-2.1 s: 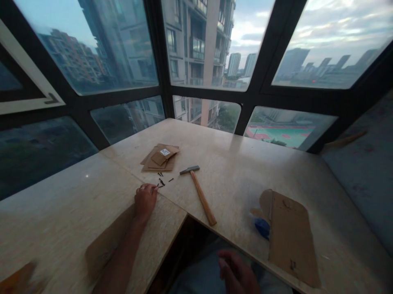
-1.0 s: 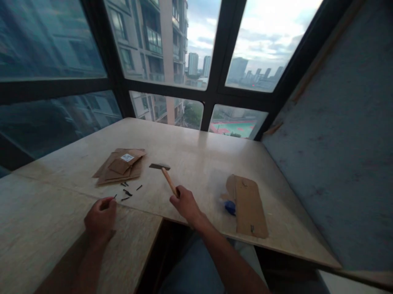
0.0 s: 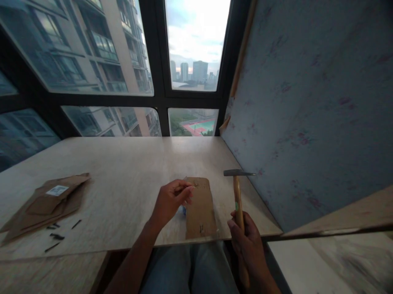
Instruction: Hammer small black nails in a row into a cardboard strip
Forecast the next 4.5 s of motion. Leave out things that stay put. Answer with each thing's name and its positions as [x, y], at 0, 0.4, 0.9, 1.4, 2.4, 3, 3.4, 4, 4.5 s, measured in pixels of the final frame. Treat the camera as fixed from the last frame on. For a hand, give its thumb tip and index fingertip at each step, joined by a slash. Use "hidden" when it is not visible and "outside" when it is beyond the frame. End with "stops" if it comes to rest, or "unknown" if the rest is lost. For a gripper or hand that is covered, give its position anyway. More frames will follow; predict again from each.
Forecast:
wooden-handled hammer: [238, 204] [230, 200] [223, 201] [224, 200] [227, 201] [229, 194] [223, 197] [230, 194] [225, 208]
small black nail: [191, 185] [203, 183] [203, 184] [204, 185] stops
left hand: [192, 187]/[192, 189] [203, 183]/[208, 185] [206, 184]/[209, 183] [206, 186]/[210, 185] [206, 188]/[209, 182] [205, 189]/[206, 181] [206, 190]/[206, 176] stops
right hand: [230, 220]/[231, 217] [222, 213]/[224, 211] [215, 214]/[218, 212] [215, 212]/[218, 211] [218, 211]/[221, 210] [237, 216]/[231, 212] [233, 218]/[225, 209] [236, 215]/[232, 208] [218, 220]/[219, 217]

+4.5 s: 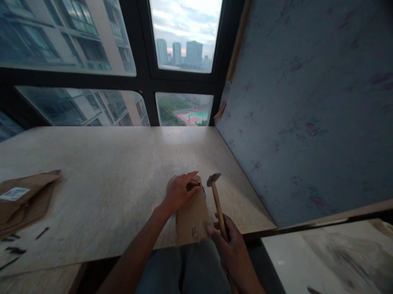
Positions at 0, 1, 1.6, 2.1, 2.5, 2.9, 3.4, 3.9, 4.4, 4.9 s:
wooden-handled hammer: [219, 209] [226, 203] [222, 198] [226, 203] [221, 209] hidden hidden hidden [228, 209] [232, 207]
cardboard strip: [192, 212] [194, 212] [194, 212] [193, 212] [192, 212] [193, 212] [197, 212] [198, 210] stops
left hand: [198, 187]/[199, 173] [198, 186]/[201, 176] [198, 186]/[200, 174] [198, 188]/[200, 174] [197, 187]/[200, 173] [199, 186]/[201, 174] [201, 184]/[203, 173] [203, 182]/[207, 172] [205, 183]/[208, 175] [203, 185]/[206, 178]
right hand: [211, 225]/[211, 218] [223, 219]/[218, 214] [228, 225]/[221, 212] [225, 226]/[223, 218] [213, 226]/[215, 220] unknown

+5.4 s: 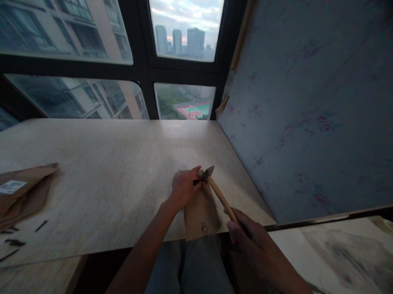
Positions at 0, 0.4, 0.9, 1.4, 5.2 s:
wooden-handled hammer: [222, 199] [222, 198] [232, 193] [231, 193] hidden
small black nail: [8, 256] [8, 256] [8, 256] [8, 256] [201, 177]
right hand: [231, 221]/[222, 213] [229, 221]/[222, 212] [236, 219]/[228, 206] [236, 222]/[229, 208] unknown

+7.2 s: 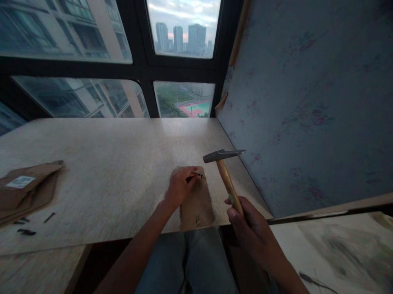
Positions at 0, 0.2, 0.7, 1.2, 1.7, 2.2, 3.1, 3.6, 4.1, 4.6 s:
wooden-handled hammer: [230, 186] [219, 192] [222, 188] [227, 182] [223, 197] [229, 192] [237, 186] [223, 185] stops
right hand: [225, 207]/[221, 204] [222, 207]/[221, 213] [224, 209]/[223, 216] [229, 205]/[227, 211] [213, 213]/[218, 215] [216, 209]/[221, 209] [231, 202]/[229, 208] [221, 202]/[218, 208] [224, 201]/[221, 207] [224, 206]/[226, 218]

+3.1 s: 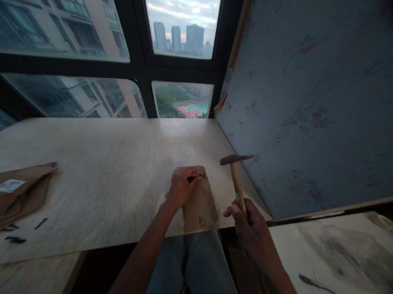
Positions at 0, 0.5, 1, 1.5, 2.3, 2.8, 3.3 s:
wooden-handled hammer: [238, 189] [223, 188] [226, 187] [225, 190] [228, 193] [228, 196] [230, 197]
right hand: [232, 206]/[229, 212] [222, 206]/[219, 212] [225, 205]/[222, 210] [225, 210]/[227, 222] [225, 209]/[227, 218] [225, 212]/[228, 222] [226, 214]/[229, 224]

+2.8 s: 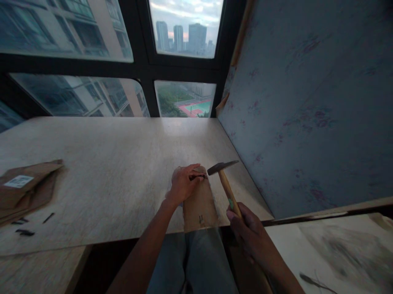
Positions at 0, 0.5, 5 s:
wooden-handled hammer: [229, 194] [231, 195] [244, 202]
small black nail: [48, 217] [48, 217] [197, 175]
left hand: [201, 178]/[202, 165] [197, 177]/[200, 163] [196, 175]/[198, 175]
right hand: [226, 209]/[229, 219] [228, 211]/[230, 222] [236, 219]/[238, 221]

